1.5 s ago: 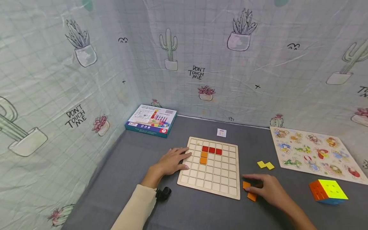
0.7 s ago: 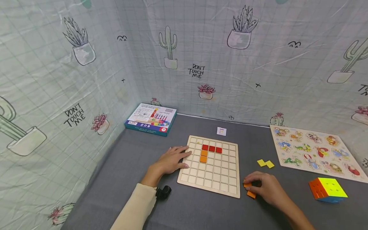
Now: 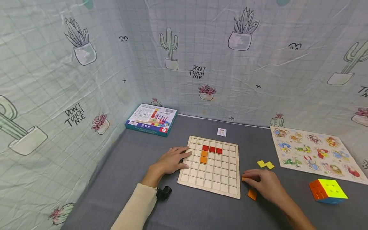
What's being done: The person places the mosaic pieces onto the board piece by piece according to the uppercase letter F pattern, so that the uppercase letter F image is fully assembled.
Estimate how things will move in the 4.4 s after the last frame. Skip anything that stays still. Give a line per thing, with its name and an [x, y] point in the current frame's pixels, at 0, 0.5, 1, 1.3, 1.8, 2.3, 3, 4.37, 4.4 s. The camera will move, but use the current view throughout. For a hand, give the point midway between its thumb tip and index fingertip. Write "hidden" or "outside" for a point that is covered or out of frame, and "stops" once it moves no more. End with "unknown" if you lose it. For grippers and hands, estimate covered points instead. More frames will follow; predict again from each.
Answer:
orange square mosaic tile: [245, 179] [226, 171] [205, 167] stops
right hand: [241, 179] [224, 172] [203, 169] [200, 167] [200, 168] [201, 168] [201, 169] [245, 192] [246, 193]

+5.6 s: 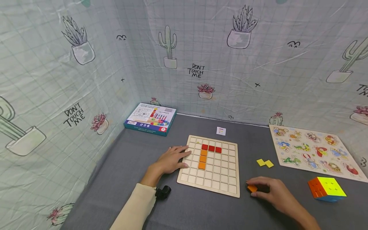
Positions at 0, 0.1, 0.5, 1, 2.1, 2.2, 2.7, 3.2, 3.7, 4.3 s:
orange square mosaic tile: [252, 188] [252, 188] [247, 187] [232, 183] [201, 173] stops
right hand: [247, 191] [247, 190] [241, 189] [228, 185] [201, 175] [200, 174] [199, 175] [199, 176] [199, 176] [206, 172]

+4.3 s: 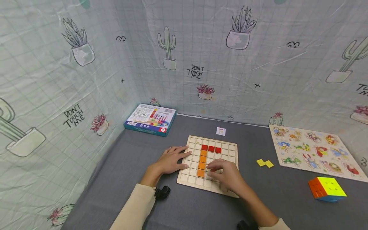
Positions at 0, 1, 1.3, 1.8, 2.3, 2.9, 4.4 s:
yellow square mosaic tile: [261, 162] [262, 164] [261, 164] [260, 162] [260, 163] [261, 162] [212, 161]
right hand: [206, 172] [255, 166] [258, 166] [259, 164] [258, 165] [258, 163] [210, 162]

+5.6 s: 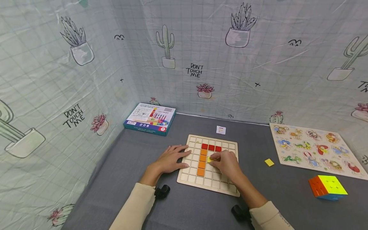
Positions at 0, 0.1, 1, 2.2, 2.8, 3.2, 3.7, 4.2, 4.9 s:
yellow square mosaic tile: [269, 162] [269, 162] [269, 162] [269, 162] [269, 163] [268, 164] [267, 164] [259, 163] [232, 165]
right hand: [209, 162] [209, 162] [209, 162] [262, 159] [266, 165] [265, 165] [264, 166] [258, 164] [230, 165]

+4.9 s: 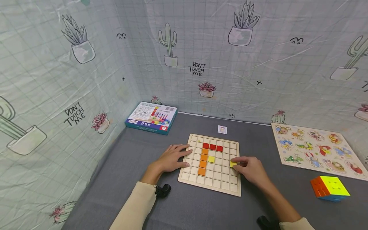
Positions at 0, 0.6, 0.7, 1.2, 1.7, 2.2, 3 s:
yellow square mosaic tile: [233, 164] [221, 160] stops
right hand: [232, 165] [219, 161] [218, 161] stops

